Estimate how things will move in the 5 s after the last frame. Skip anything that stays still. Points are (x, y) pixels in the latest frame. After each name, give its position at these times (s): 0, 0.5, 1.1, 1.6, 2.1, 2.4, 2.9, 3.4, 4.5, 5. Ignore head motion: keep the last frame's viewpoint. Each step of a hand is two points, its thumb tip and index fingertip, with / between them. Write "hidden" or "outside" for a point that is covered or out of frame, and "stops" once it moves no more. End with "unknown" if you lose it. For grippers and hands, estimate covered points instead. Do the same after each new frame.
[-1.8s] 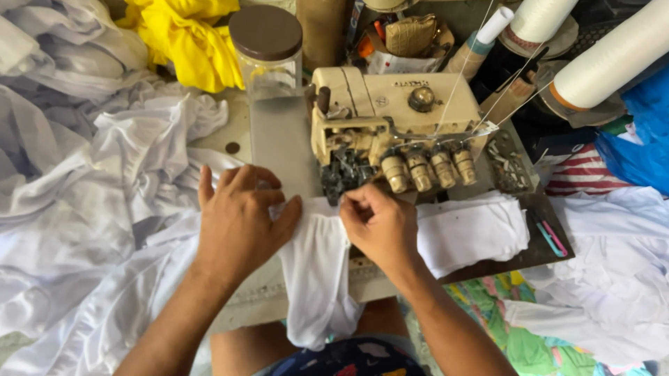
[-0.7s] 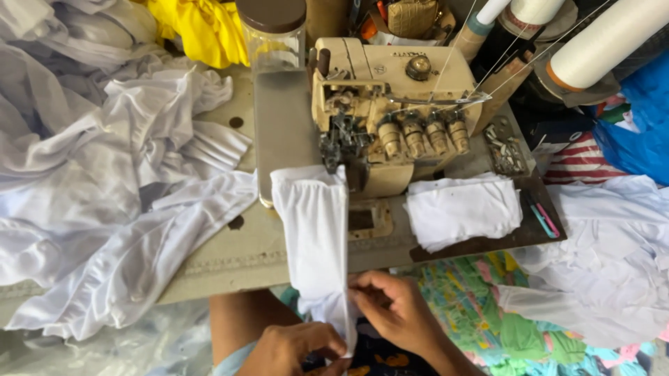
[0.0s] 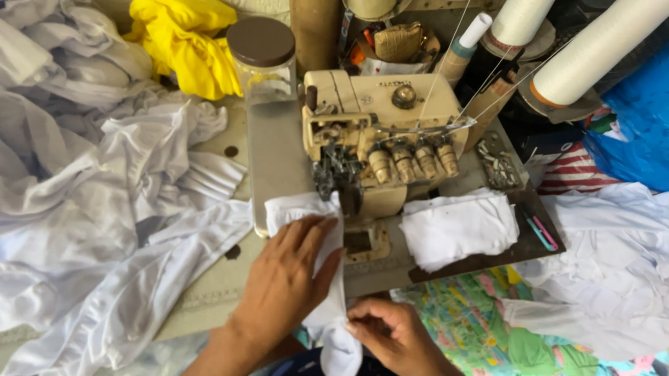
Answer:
white fabric garment piece: (328, 292) (321, 259) (307, 223) (310, 226) (308, 226) (313, 225) (295, 218) (293, 205) (281, 270) (380, 297)
left hand: (341, 250)/(335, 218) (316, 216)/(307, 202) (318, 254)/(279, 249) (311, 306)/(302, 303) (358, 334)/(372, 318) (347, 279)/(375, 311) (277, 250)/(234, 232) (259, 207)/(258, 190) (323, 315)/(336, 305) (148, 309)/(134, 292)
right hand: (347, 327)/(347, 320) (349, 276)/(345, 275) (348, 224)/(350, 235) (379, 301)/(386, 280) (384, 307)/(382, 279) (426, 279)/(435, 256) (378, 324)/(380, 314) (349, 294)/(349, 292) (347, 261)/(340, 248) (475, 282)/(463, 250)

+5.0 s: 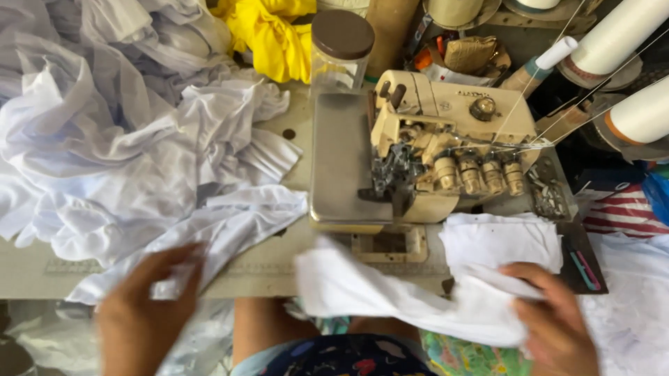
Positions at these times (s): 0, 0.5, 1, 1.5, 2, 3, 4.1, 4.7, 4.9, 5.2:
white fabric garment piece: (199, 235) (192, 229) (358, 262) outside (383, 315) (398, 283) (371, 255) (355, 263) (353, 270) (352, 297)
left hand: (205, 267)/(197, 249) (143, 191)/(123, 180) (386, 311)/(421, 237) (380, 332)/(391, 320) (345, 294)/(346, 290) (404, 296)/(412, 285) (362, 201)/(343, 202) (336, 328)/(328, 314) (334, 342)/(324, 339) (326, 354)/(335, 345)
right hand: (517, 303)/(507, 270) (651, 239)/(655, 222) (389, 292)/(414, 246) (517, 316)/(496, 272) (428, 279)/(434, 266) (399, 265)/(396, 260) (397, 200)/(401, 199) (374, 306)/(380, 304) (374, 317)/(374, 313) (370, 320)/(376, 309)

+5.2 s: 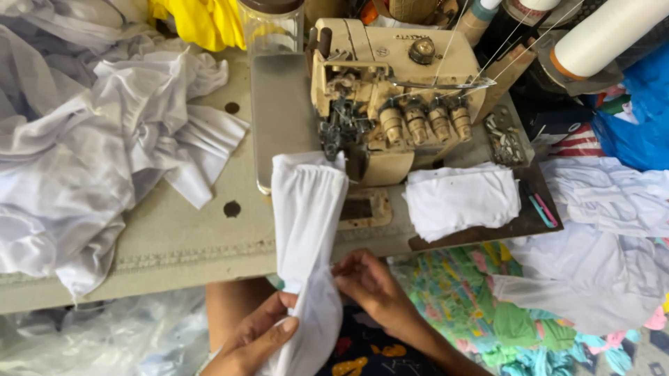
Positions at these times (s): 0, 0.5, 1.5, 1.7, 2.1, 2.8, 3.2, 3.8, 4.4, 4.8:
white fabric garment piece: (309, 261) (314, 258) (327, 247) (329, 244) (314, 204) (309, 173) (317, 181) (315, 178) (311, 177) (305, 180)
left hand: (292, 321)/(302, 311) (329, 335)/(317, 328) (335, 198)/(343, 170) (335, 196)/(337, 163) (294, 138)/(301, 121) (311, 244)/(296, 240) (331, 280)/(335, 278) (367, 297)/(374, 290) (321, 208)/(304, 211) (277, 195)/(248, 181)
right hand: (337, 282)/(342, 271) (341, 291)/(344, 289) (343, 287)/(339, 291) (343, 274)/(341, 279) (346, 209)/(344, 217) (369, 227)/(376, 239) (382, 281)/(401, 226) (378, 282)/(379, 242) (414, 265)/(419, 239) (379, 292)/(374, 291)

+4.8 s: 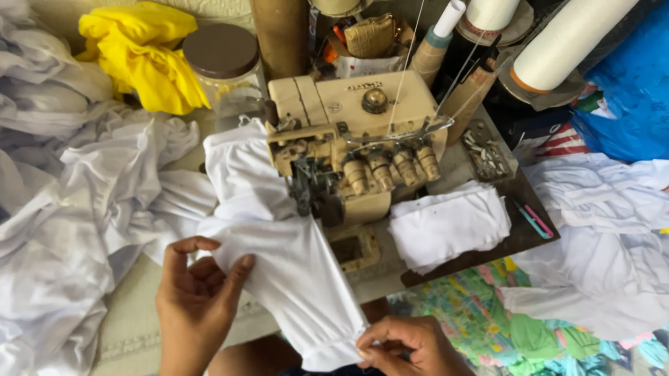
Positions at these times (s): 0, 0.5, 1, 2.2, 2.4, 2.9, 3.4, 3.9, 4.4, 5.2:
white fabric garment piece: (274, 240) (255, 200) (222, 175) hidden hidden hidden hidden hidden hidden hidden
white fabric garment piece: hidden hidden hidden outside outside outside outside (308, 359) (319, 335) (308, 311)
left hand: (245, 262)/(214, 252) (212, 186)/(210, 184) (174, 204)/(171, 197) outside outside outside outside outside/(213, 374) outside (303, 297)/(287, 286)
right hand: (364, 349)/(360, 347) (317, 280)/(314, 274) (330, 259)/(322, 244) unknown

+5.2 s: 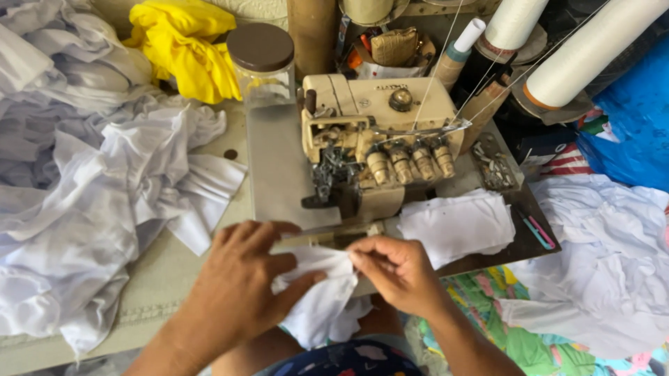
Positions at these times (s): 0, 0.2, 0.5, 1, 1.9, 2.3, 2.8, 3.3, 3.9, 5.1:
white fabric garment piece: (322, 296) (307, 273) (305, 263) (302, 263) (311, 302) (316, 306) (327, 303) (322, 283) (298, 214) (298, 230)
left hand: (320, 281)/(303, 270) (303, 229)/(285, 230) (298, 205)/(281, 212) (341, 336)/(327, 339) (287, 366)/(296, 351) outside/(350, 375) (337, 263)/(337, 232) (342, 240)/(321, 219) (276, 149)/(276, 139) outside/(356, 355)
right hand: (352, 261)/(343, 260) (347, 214)/(343, 210) (334, 199)/(338, 198) (332, 297)/(337, 300) (348, 328)/(351, 325) (352, 354)/(349, 360) (348, 347)/(350, 349) (349, 317)/(353, 322) (333, 213)/(343, 231) (367, 330)/(366, 294)

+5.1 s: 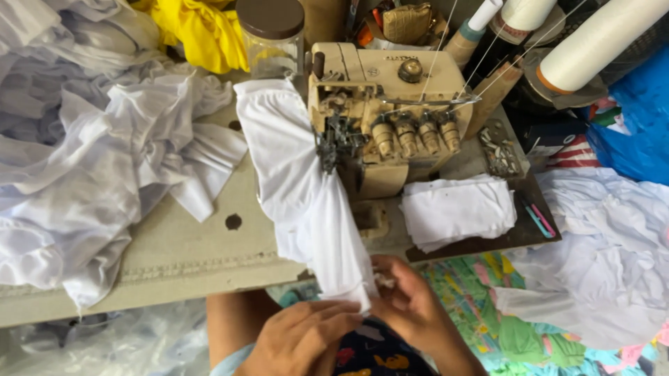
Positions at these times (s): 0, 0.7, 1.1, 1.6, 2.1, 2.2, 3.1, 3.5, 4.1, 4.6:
white fabric garment piece: (303, 198) (314, 196) (302, 191) (296, 189) (281, 145) (272, 135) (348, 264) (378, 286) hidden hidden
white fabric garment piece: (78, 204) (78, 204) (78, 204) (78, 204) (78, 204) (78, 204) (78, 204) (78, 204) (30, 173) (222, 238)
left hand: (339, 343)/(355, 318) (350, 255)/(368, 292) (305, 216)/(263, 205) (267, 196)/(267, 186) (244, 126)/(239, 110) (228, 122)/(224, 107) (305, 272)/(318, 246) (55, 251)/(17, 234) outside (115, 63)/(104, 29)
right hand: (366, 301)/(366, 267) (418, 272)/(423, 241) (403, 290)/(406, 280) (362, 304)/(360, 301) (337, 212)/(335, 204) (340, 197)/(337, 190) (380, 199)/(377, 192) (478, 264)/(465, 243) (561, 198)/(546, 187) (349, 263)/(341, 249)

